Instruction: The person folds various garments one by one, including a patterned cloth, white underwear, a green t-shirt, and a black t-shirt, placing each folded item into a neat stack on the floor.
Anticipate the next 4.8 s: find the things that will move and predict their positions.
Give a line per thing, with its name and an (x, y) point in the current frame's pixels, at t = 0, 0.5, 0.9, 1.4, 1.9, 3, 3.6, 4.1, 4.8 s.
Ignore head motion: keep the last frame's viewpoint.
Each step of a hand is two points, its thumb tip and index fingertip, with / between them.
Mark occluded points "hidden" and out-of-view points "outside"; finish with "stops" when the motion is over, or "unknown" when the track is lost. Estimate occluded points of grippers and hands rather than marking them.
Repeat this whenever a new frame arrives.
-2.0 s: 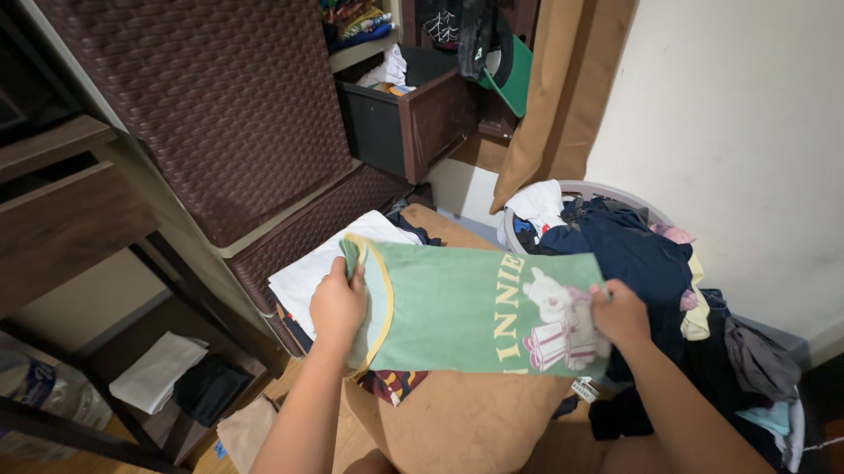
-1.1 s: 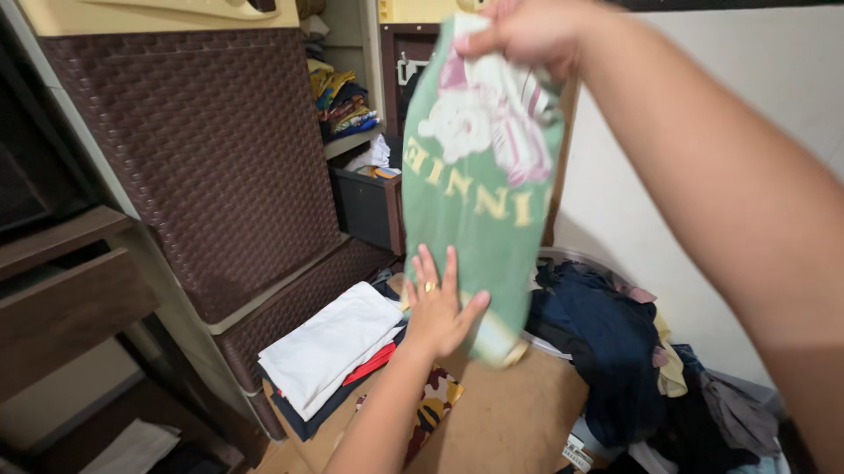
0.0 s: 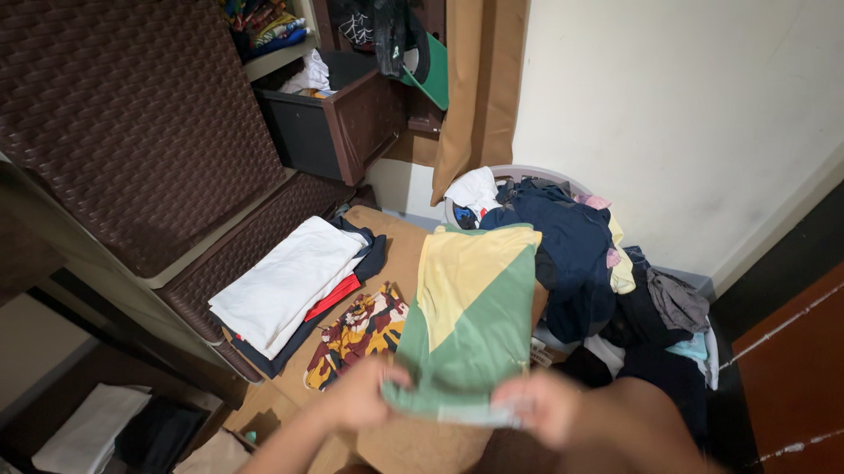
green t-shirt with yellow trim: (468, 329) (478, 307) (467, 346) (479, 294) (463, 274) (452, 270) (387, 232) (383, 231) (389, 223)
navy blue garment: (564, 250) (564, 250) (564, 250) (564, 250) (564, 250) (564, 250) (564, 250) (564, 250) (536, 222)
left hand: (406, 396)/(415, 381) (422, 356)/(431, 327) (391, 404)/(396, 386) (429, 259)/(421, 257) (483, 317)/(486, 261) (423, 268)/(440, 263) (343, 285)/(310, 237) (335, 314)/(305, 254) (404, 250)/(390, 223)
right hand: (512, 405)/(492, 385) (506, 376)/(505, 338) (527, 427)/(522, 404) (522, 274)/(520, 278) (506, 251)/(493, 254) (491, 262)/(494, 253) (407, 260)/(422, 223) (408, 247)/(427, 224) (537, 254)/(557, 240)

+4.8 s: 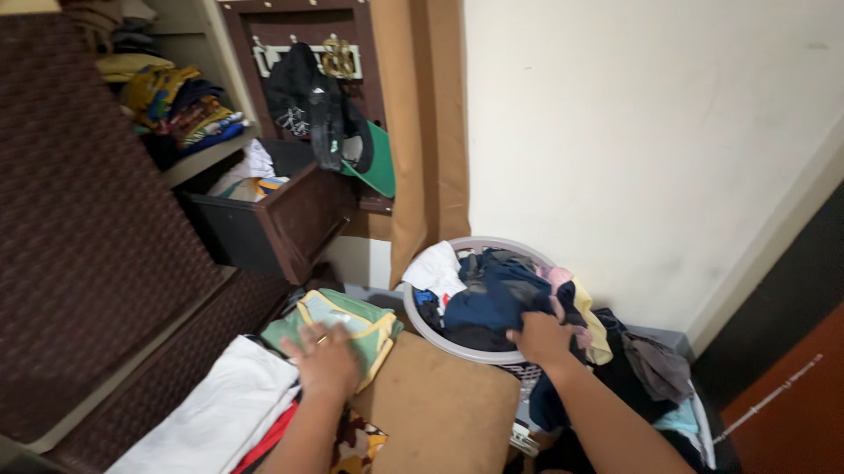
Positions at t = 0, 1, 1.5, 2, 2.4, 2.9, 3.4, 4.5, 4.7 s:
maroon and yellow patterned cloth: (356, 445) (356, 445) (356, 445) (356, 445) (356, 445) (356, 445) (356, 445) outside outside
white cloth: (434, 270) (434, 270) (434, 270) (434, 270) (498, 285) (490, 264) (452, 216) (504, 346) (504, 346)
navy blue garment: (501, 300) (570, 314) (562, 388) (542, 401) (542, 401) (542, 401) (542, 401) hidden hidden
pink garment: (559, 276) (559, 276) (571, 314) (569, 360) stops
left hand: (360, 353)/(344, 322) (586, 358)/(579, 330) (537, 411)/(529, 389) (508, 379)/(507, 374) (509, 319)/(495, 284) (419, 273)/(419, 256) (311, 200)/(316, 182) outside outside
right hand: (508, 334)/(526, 315) (600, 355)/(601, 299) (562, 329)/(598, 300) (546, 293)/(548, 292) (526, 295)/(519, 275) (558, 249)/(554, 252) (572, 182)/(564, 172) outside outside

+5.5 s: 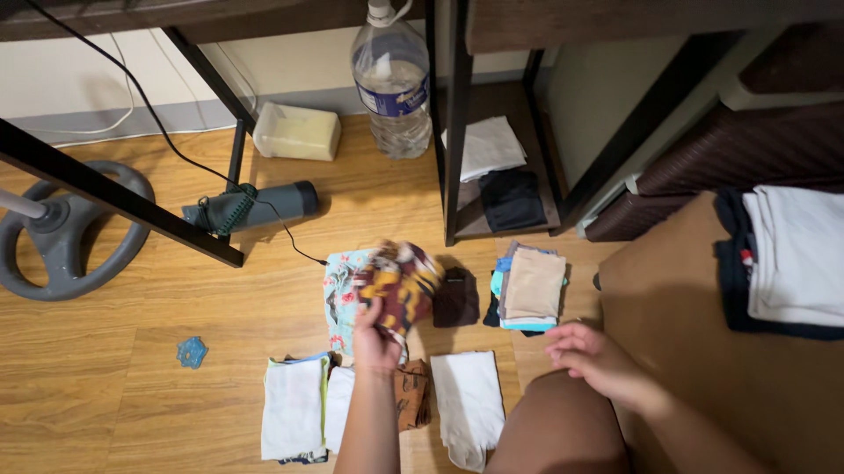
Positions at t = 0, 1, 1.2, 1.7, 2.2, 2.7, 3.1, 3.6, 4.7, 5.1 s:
maroon and yellow patterned cloth: (397, 284) hidden hidden hidden (354, 296) (354, 296) (354, 296) (354, 296) hidden hidden
stack of folded white, red and navy clothes: (789, 259) (789, 259) (789, 259) (789, 259) outside (757, 299) (516, 326) (385, 238) (427, 212) (427, 212)
white cloth: outside outside outside (784, 368) (810, 411) (810, 411) (810, 411) hidden outside outside
left hand: (378, 297)/(377, 283) outside outside (736, 296)/(733, 304) (774, 249)/(745, 246) (578, 284)/(662, 271) (460, 307)/(492, 305) (357, 246)/(367, 233) outside outside
right hand: (558, 355)/(548, 336) outside outside outside outside/(778, 309) (763, 298)/(714, 280) (538, 326)/(518, 315) (484, 264)/(490, 255) outside outside

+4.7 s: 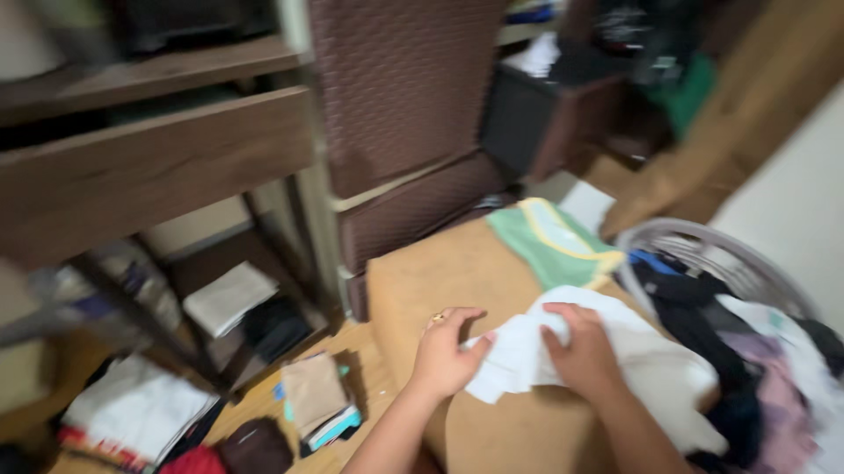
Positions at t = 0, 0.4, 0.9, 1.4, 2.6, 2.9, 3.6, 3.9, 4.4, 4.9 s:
white cloth: (593, 345) (575, 331) (550, 340) (581, 190) (588, 288) (621, 202) (640, 136) (579, 179) (647, 174) (552, 389)
left hand: (483, 343)/(473, 319) (488, 315)/(480, 305) (556, 368)/(549, 343) (402, 91)/(396, 92) (332, 310)/(348, 301) (356, 198)/(367, 193) (412, 2)/(417, 6) (377, 24)/(375, 28) (346, 174)/(349, 155) (324, 465)/(323, 467)
right hand: (536, 334)/(545, 307) (670, 340)/(677, 324) (619, 337)/(614, 332) (834, 166)/(832, 152) (708, 198)/(692, 205) outside/(840, 91) outside outside outside outside

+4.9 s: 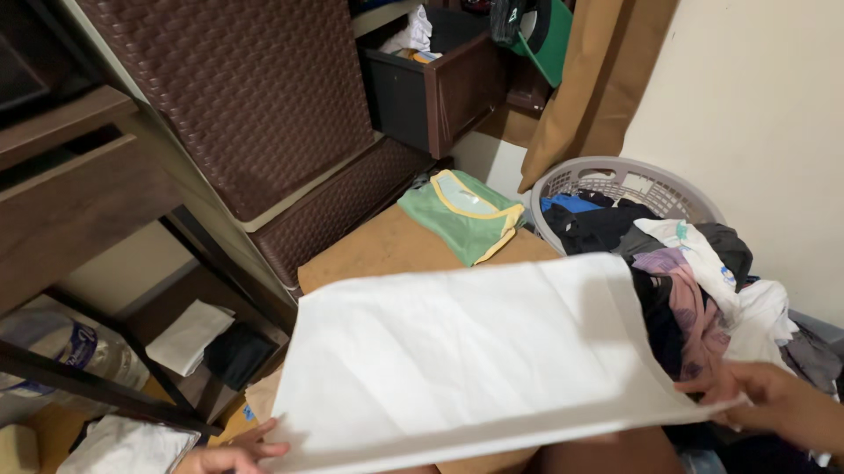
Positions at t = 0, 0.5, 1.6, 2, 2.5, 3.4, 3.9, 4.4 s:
white cloth: (468, 358) (484, 328) (521, 228) (483, 158) (473, 190) (496, 283) (494, 323) (491, 318)
left hand: (256, 469)/(257, 471) (352, 289)/(351, 272) (459, 136)/(468, 105) (442, 94)/(440, 69) (424, 110)/(416, 62) (438, 193)/(436, 198) (443, 358)/(447, 356) (450, 289)/(448, 282)
right hand: (716, 409)/(729, 395) (598, 294)/(610, 293) (622, 127)/(604, 114) (570, 92)/(556, 60) (541, 81)/(529, 72) (530, 195)/(526, 188) (570, 352)/(558, 344) (523, 275)/(522, 272)

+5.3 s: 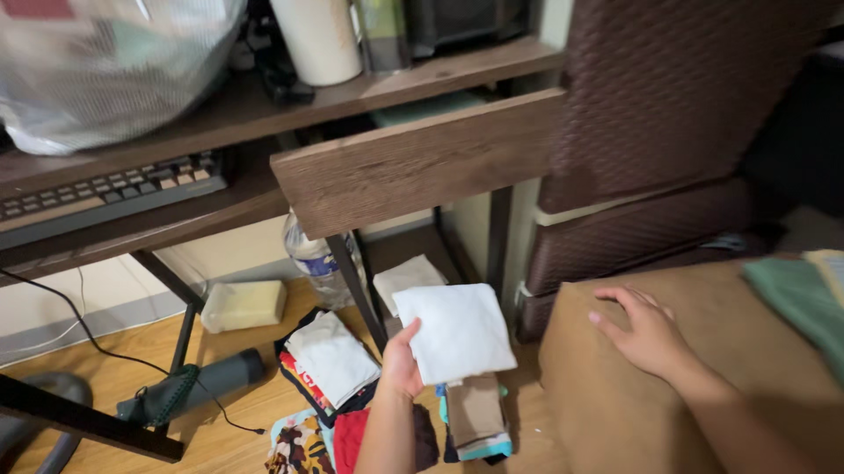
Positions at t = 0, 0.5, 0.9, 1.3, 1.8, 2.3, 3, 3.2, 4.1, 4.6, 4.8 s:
white cloth: (455, 332) (417, 270) (404, 286) (421, 302) stops
left hand: (417, 320)/(441, 316) (394, 258)/(404, 259) (387, 304)/(360, 315) (583, 307)/(572, 294) outside outside unknown
right hand: (597, 321)/(603, 298) (579, 336)/(585, 311) (595, 342)/(601, 318) (620, 325)/(619, 310) outside outside unknown

